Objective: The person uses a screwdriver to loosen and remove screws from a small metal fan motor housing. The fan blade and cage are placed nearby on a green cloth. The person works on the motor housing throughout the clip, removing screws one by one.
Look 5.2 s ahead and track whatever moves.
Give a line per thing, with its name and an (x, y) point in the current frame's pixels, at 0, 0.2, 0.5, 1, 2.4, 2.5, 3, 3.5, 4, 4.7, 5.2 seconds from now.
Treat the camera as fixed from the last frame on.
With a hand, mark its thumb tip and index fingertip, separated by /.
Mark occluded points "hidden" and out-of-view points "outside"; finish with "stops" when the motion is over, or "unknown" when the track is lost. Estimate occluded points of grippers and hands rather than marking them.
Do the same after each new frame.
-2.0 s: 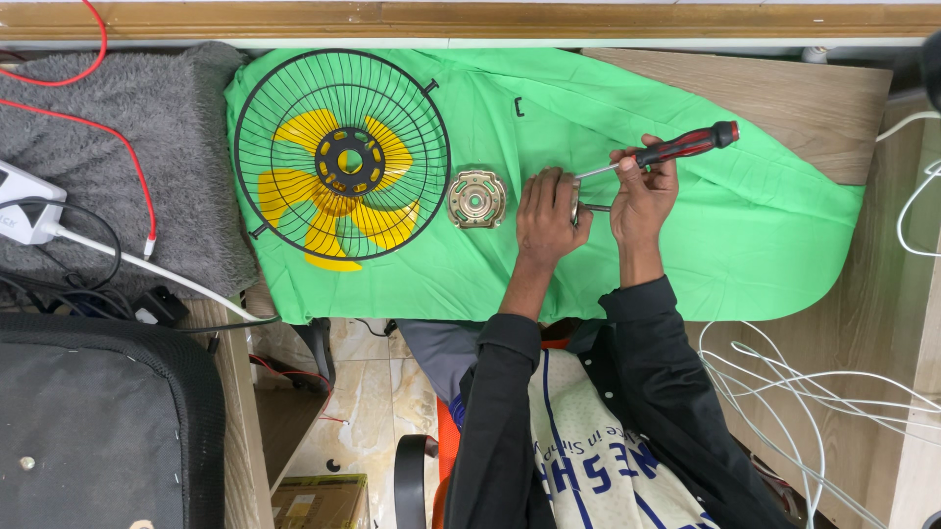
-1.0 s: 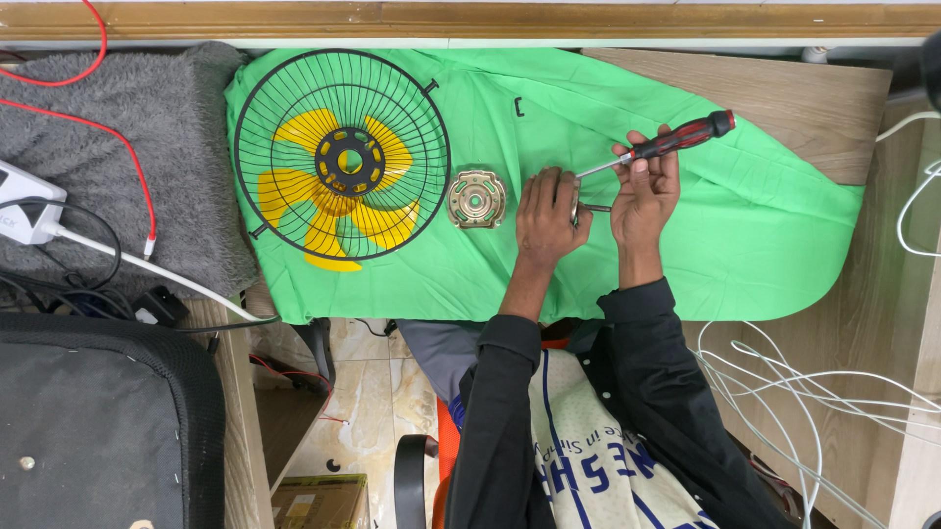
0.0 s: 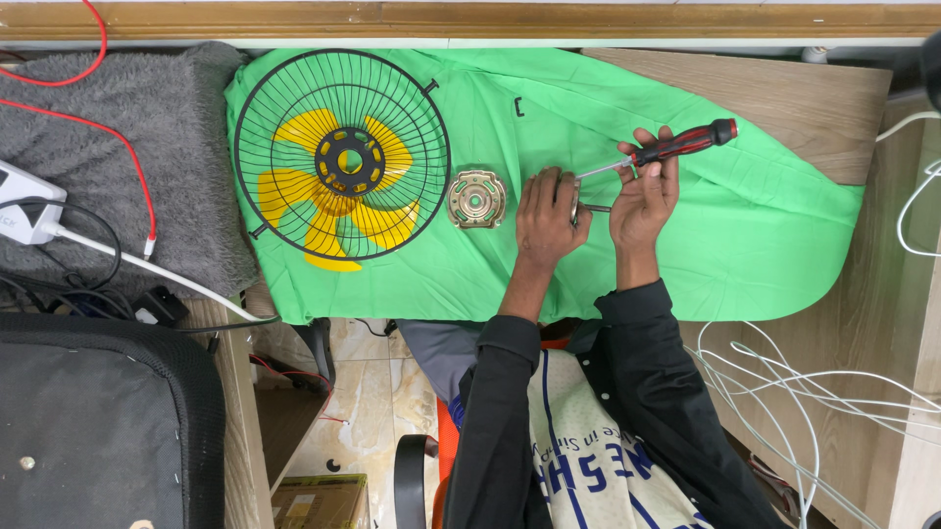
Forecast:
right hand: (654, 165)/(665, 130) (637, 158)/(658, 134) (645, 165)/(659, 135) (663, 165)/(658, 135) (632, 159)/(657, 124) (639, 164)/(663, 123) (637, 151)/(651, 125) (633, 154)/(660, 124) (638, 158)/(659, 128) (627, 154)/(652, 131) (637, 158)/(666, 122)

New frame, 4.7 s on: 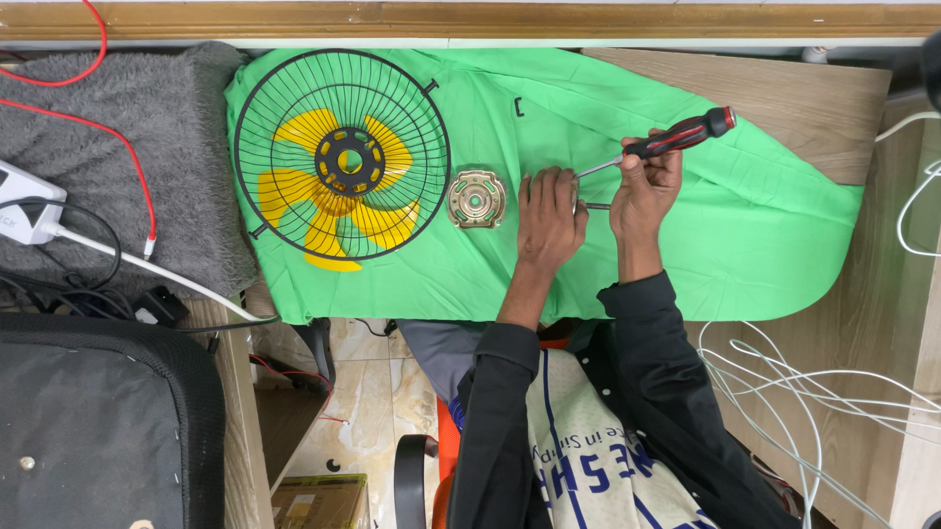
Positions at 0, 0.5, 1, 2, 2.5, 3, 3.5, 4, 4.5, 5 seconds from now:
right hand: (627, 154)/(652, 131) (637, 158)/(666, 122) (628, 159)/(654, 133) (651, 162)/(660, 132) (643, 161)/(657, 132) (646, 163)/(661, 127) (630, 153)/(637, 143) (637, 157)/(658, 139) (633, 160)/(674, 135) (640, 156)/(658, 128)

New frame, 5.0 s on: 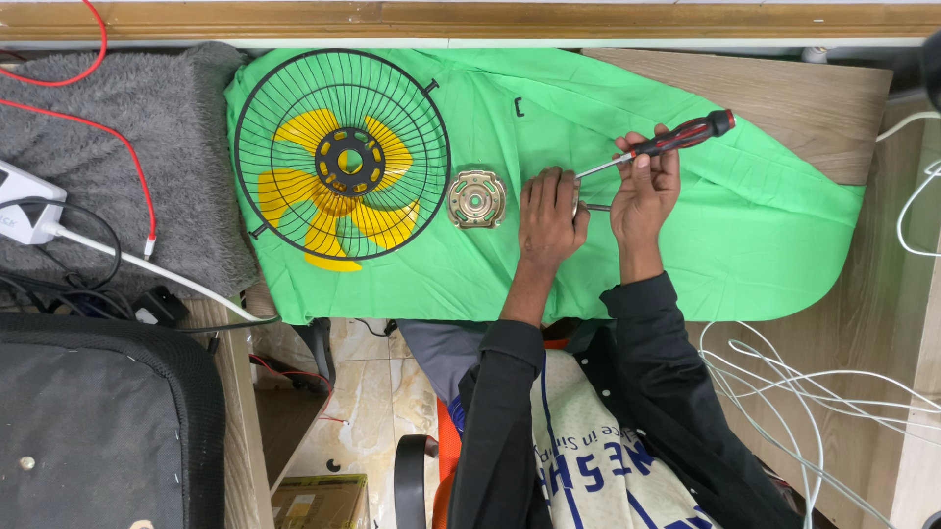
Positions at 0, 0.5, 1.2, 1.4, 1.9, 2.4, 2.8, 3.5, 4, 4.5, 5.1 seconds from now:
right hand: (640, 156)/(658, 129) (635, 156)/(657, 129) (633, 153)/(647, 134) (650, 163)/(655, 129) (650, 163)/(651, 135) (651, 163)/(658, 131) (634, 153)/(655, 128) (663, 159)/(662, 129) (643, 151)/(654, 138) (637, 157)/(658, 143) (632, 156)/(659, 134)

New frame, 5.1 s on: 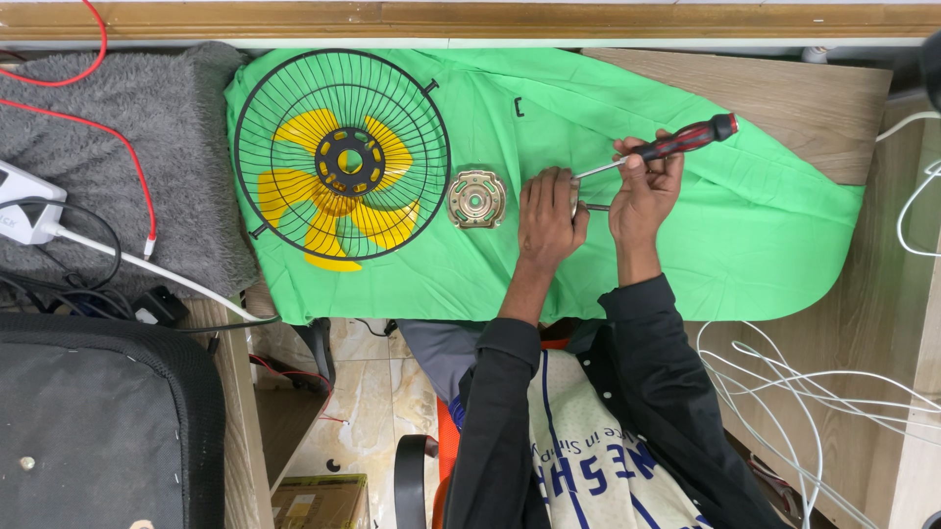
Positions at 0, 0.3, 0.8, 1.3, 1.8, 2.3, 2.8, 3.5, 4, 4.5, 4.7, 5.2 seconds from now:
red and black screwdriver: (665, 145) (664, 151) (669, 157) (671, 171) (665, 183) (694, 190) (685, 192) (665, 181) (660, 181) (656, 180) (656, 180) (663, 174)
metal fan motor with shaft: (562, 201) (561, 201) (563, 201) (561, 204) (562, 193) (567, 193) (557, 190) (579, 179) (578, 172) (582, 178) (582, 186) (578, 187)
left hand: (580, 203)/(567, 171) (580, 202)/(569, 173) (576, 209)/(549, 159) (582, 238)/(547, 173) (596, 209)/(540, 170) (601, 205)/(568, 158) (538, 225)/(551, 178) (596, 190)/(566, 179) (607, 183)/(553, 165) (606, 202)/(583, 150) (602, 205)/(590, 161) (594, 201)/(584, 153)
right hand: (632, 155)/(659, 133) (634, 163)/(663, 133) (649, 158)/(676, 141) (650, 173)/(675, 155) (636, 185)/(668, 162) (681, 186)/(703, 172) (671, 187)/(690, 173) (655, 176)/(663, 162) (646, 180)/(657, 163) (640, 177)/(650, 162) (641, 178)/(650, 162) (665, 176)/(679, 163)

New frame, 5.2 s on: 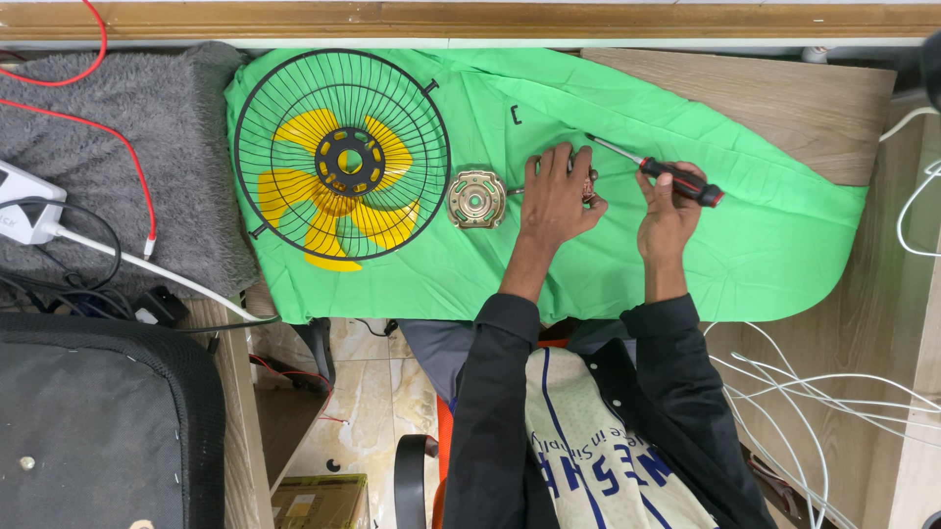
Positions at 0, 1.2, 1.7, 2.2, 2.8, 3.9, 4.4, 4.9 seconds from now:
red and black screwdriver: (663, 173) (666, 158) (663, 167) (663, 159) (677, 159) stops
left hand: (594, 200)/(584, 152) (588, 192)/(598, 154) (592, 198)/(595, 162) (595, 191)/(588, 162) (614, 183)/(596, 164) (600, 183)/(599, 166) stops
right hand: (665, 175)/(679, 162) (667, 150)/(708, 128) (661, 161)/(713, 132) (666, 162)/(717, 113) (683, 157)/(735, 124) (679, 148)/(724, 113) (678, 155)/(734, 122) (681, 160)/(739, 117)

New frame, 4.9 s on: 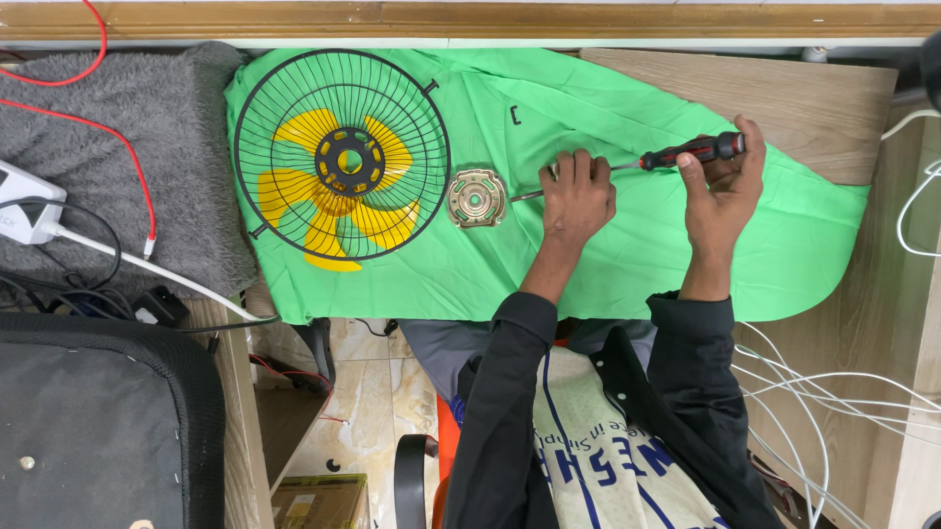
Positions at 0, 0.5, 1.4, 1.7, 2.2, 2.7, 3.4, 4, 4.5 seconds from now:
left hand: (599, 180)/(593, 165) (600, 183)/(596, 169) (596, 195)/(597, 166) (595, 189)/(594, 164) (591, 180)/(591, 166) (591, 182)/(588, 170) (598, 178)/(591, 163) (608, 171)/(606, 162) (605, 173)/(612, 161)
right hand: (681, 161)/(740, 118) (680, 158)/(738, 128) (670, 166)/(729, 132) (685, 165)/(739, 135) (687, 163)/(746, 124) (681, 162)/(726, 132) (679, 170)/(727, 128) (679, 162)/(729, 127) (689, 175)/(739, 134)

